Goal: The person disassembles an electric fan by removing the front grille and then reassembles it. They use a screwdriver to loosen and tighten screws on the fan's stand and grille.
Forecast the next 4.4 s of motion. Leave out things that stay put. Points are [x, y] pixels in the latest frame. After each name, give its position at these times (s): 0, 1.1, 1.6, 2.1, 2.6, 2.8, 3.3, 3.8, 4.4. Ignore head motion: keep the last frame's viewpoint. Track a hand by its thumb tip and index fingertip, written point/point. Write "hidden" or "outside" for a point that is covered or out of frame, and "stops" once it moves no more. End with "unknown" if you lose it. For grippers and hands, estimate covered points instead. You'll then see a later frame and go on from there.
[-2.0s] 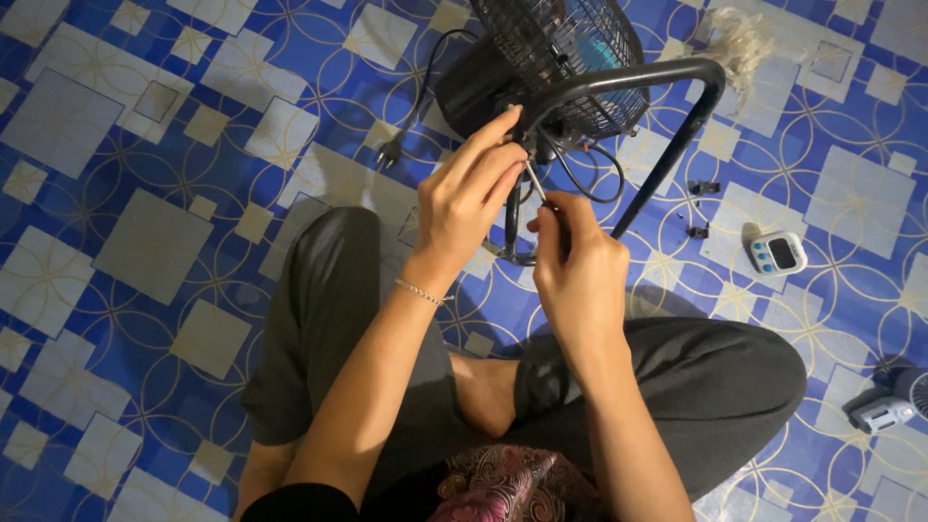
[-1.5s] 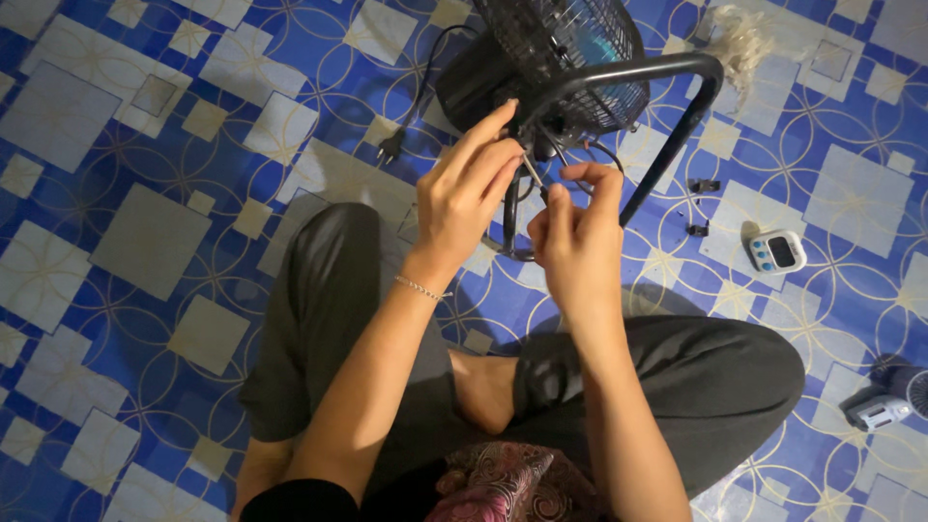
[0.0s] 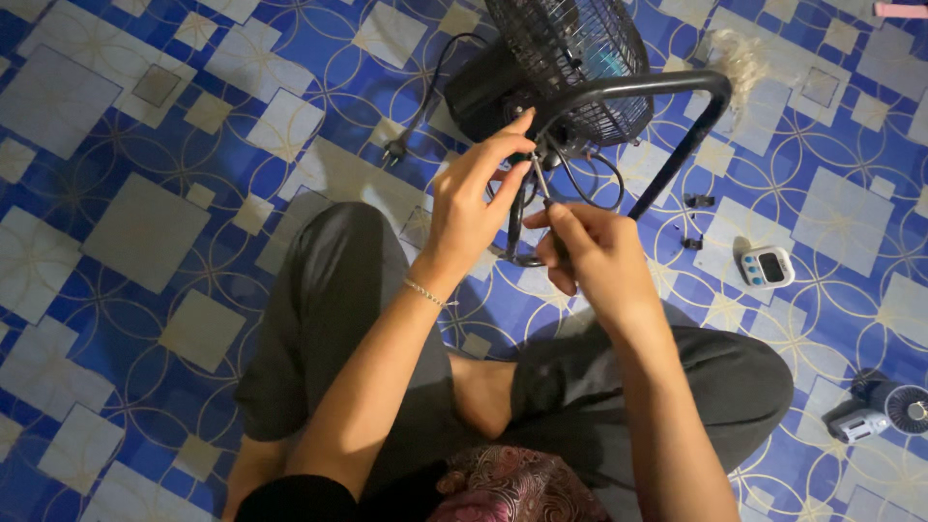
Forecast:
black-handled screwdriver: [550, 207] [560, 203] [550, 201] [553, 208] [565, 201] [563, 203] [554, 205] [558, 200] [564, 195]
right hand: [556, 211]/[534, 229] [554, 207]/[572, 205] [556, 195]/[541, 212] [543, 211]/[556, 209] [560, 203]/[569, 211] [560, 199]/[555, 212] [564, 194]/[553, 210] [547, 193]/[552, 205] [554, 191]/[567, 203]

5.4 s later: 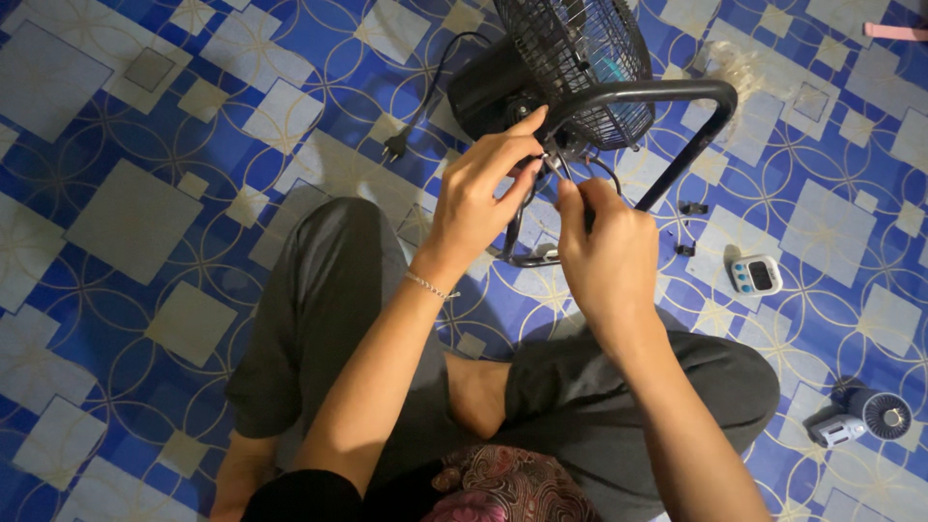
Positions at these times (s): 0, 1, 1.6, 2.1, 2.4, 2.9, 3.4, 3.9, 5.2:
black-handled screwdriver: [573, 194] [569, 197] [559, 194] [560, 199] [571, 194] [573, 205] [570, 203] [567, 202] [559, 207]
right hand: [564, 188]/[574, 207] [559, 199]/[576, 209] [563, 188]/[551, 213] [565, 212]/[571, 212] [569, 198]/[580, 210] [568, 211]/[581, 212] [565, 207]/[578, 208] [560, 203]/[573, 215] [542, 204]/[558, 204]

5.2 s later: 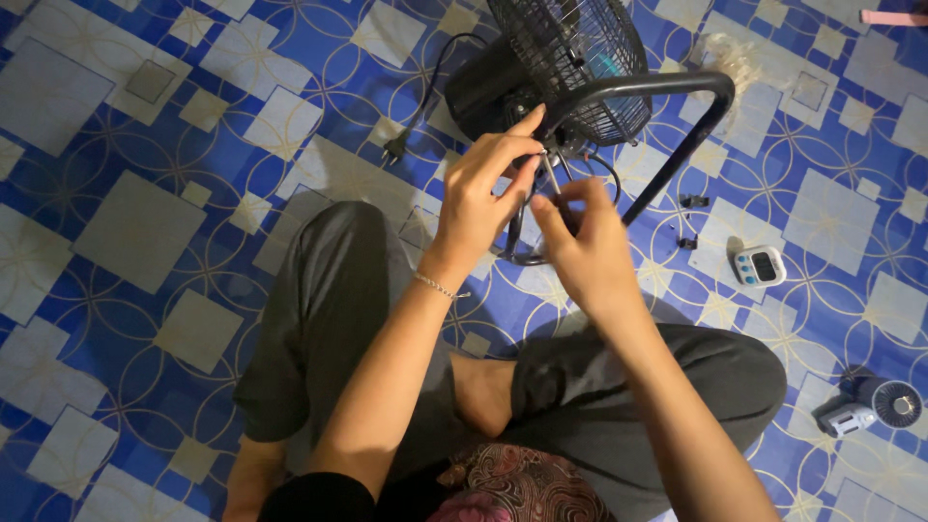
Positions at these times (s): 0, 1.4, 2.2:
black electric fan with tubular stand: [571, 87] [568, 88] [560, 58]
black-handled screwdriver: [561, 202] [564, 188] [521, 214]
left hand: [534, 160]/[534, 148] [535, 156]/[533, 147] [500, 174]/[489, 148]
right hand: [544, 199]/[560, 198] [554, 189]/[570, 201] [549, 185]/[519, 203]

